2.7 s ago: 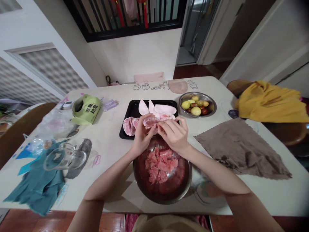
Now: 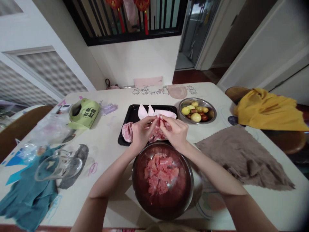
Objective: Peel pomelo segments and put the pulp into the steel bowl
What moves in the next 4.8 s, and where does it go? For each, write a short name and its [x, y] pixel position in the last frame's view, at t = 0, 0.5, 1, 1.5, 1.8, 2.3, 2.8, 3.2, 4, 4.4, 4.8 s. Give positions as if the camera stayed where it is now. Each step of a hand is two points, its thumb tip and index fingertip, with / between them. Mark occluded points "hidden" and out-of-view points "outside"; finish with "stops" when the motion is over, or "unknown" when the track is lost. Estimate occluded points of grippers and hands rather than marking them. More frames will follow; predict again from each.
pink pomelo segment: [158, 120] [157, 122] [157, 122] [159, 118] [160, 121] [157, 121] [163, 125] [159, 124] [169, 120] stops
left hand: [158, 122]/[158, 119] [156, 119]/[154, 121] [155, 119]/[150, 122] [160, 122]/[154, 116] [154, 122]/[156, 119] [148, 119]/[155, 119] [153, 122]/[158, 121] [150, 116]/[151, 116] [156, 123]/[153, 118] [149, 123]/[152, 123] [155, 123]/[157, 121]
right hand: [162, 121]/[159, 117] [160, 121]/[156, 118] [162, 120]/[159, 117] [163, 120]/[161, 115] [162, 123]/[157, 119] [162, 126]/[154, 118] [158, 124]/[159, 116] [158, 127]/[155, 122] [165, 117]/[165, 113] [163, 118]/[163, 115] [161, 119]/[162, 117]

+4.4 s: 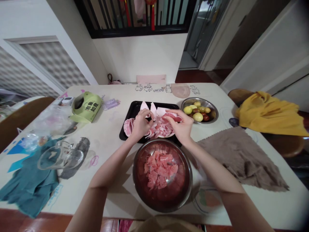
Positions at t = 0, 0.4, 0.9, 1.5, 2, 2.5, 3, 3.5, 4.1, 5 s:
pink pomelo segment: [171, 117] [171, 117] [167, 116] [158, 114] [157, 120] [157, 124] [157, 125] [159, 127] [160, 124] [163, 122]
left hand: [151, 120]/[155, 120] [158, 119]/[159, 118] [163, 123]/[163, 114] [164, 120]/[160, 115] [166, 124]/[159, 120] [165, 125]/[161, 124] [164, 125]/[162, 125] [164, 127]/[166, 128] [167, 126]/[162, 121] [164, 121]/[165, 116]
right hand: [166, 115]/[166, 112] [164, 116]/[165, 114] [164, 117]/[165, 106] [169, 113]/[169, 109] [167, 118]/[166, 117] [167, 123]/[162, 120] [167, 124]/[162, 120] [167, 124]/[164, 123] [172, 118]/[170, 119] [174, 112]/[172, 115]

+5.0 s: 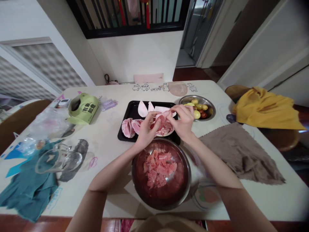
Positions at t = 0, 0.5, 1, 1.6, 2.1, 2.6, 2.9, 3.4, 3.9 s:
left hand: [161, 120]/[162, 115] [158, 117]/[156, 110] [159, 119]/[158, 116] [158, 118]/[152, 112] [160, 121]/[155, 108] [151, 119]/[156, 116] [157, 119]/[160, 117] [158, 124]/[158, 125] [152, 120]/[154, 119]
right hand: [170, 111]/[169, 113] [162, 115]/[160, 113] [165, 115]/[164, 117] [163, 115]/[159, 114] [162, 117]/[158, 118] [169, 113]/[166, 112] stops

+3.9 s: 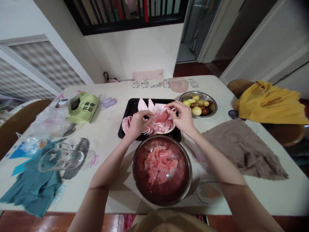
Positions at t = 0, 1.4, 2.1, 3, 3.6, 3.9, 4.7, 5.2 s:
left hand: [152, 118]/[155, 117] [155, 116]/[157, 118] [157, 116]/[158, 117] [146, 114]/[151, 112] [158, 117]/[159, 114] [156, 116]/[157, 117] [157, 119]/[159, 121] [157, 119]/[157, 124]
right hand: [169, 110]/[165, 110] [165, 116]/[157, 113] [166, 115]/[158, 111] [166, 114]/[160, 109] [162, 116]/[157, 111] [161, 118]/[157, 117] [161, 119]/[158, 118] [166, 116]/[163, 114]

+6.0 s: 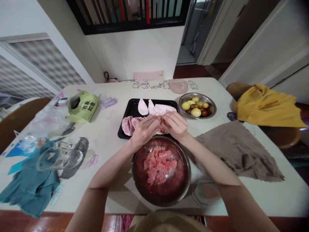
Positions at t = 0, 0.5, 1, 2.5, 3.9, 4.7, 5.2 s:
pink pomelo segment: [160, 120] [162, 120] [161, 118] [159, 113] [158, 117] [160, 117] [157, 115]
left hand: [159, 123]/[159, 127] [159, 125]/[163, 128] [161, 120]/[163, 114] [157, 116]/[155, 111] [154, 117]/[158, 116] [156, 114]/[156, 102] [152, 111]/[151, 113]
right hand: [161, 121]/[159, 119] [165, 118]/[162, 119] [168, 116]/[165, 115] [160, 117]/[158, 111] [164, 114]/[163, 117] [165, 114]/[163, 115] [161, 118]/[158, 116]

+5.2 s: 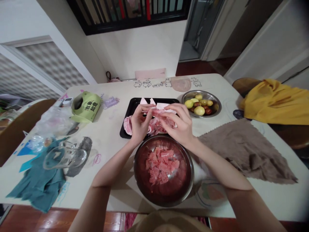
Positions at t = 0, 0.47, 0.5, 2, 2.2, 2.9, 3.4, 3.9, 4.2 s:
right hand: [162, 118]/[159, 115] [164, 116]/[163, 113] [164, 116]/[162, 113] [160, 119]/[160, 122] [160, 121]/[160, 123] [159, 122]/[160, 124] [158, 122]/[156, 125] [161, 127]/[158, 128] [160, 122]/[160, 123]

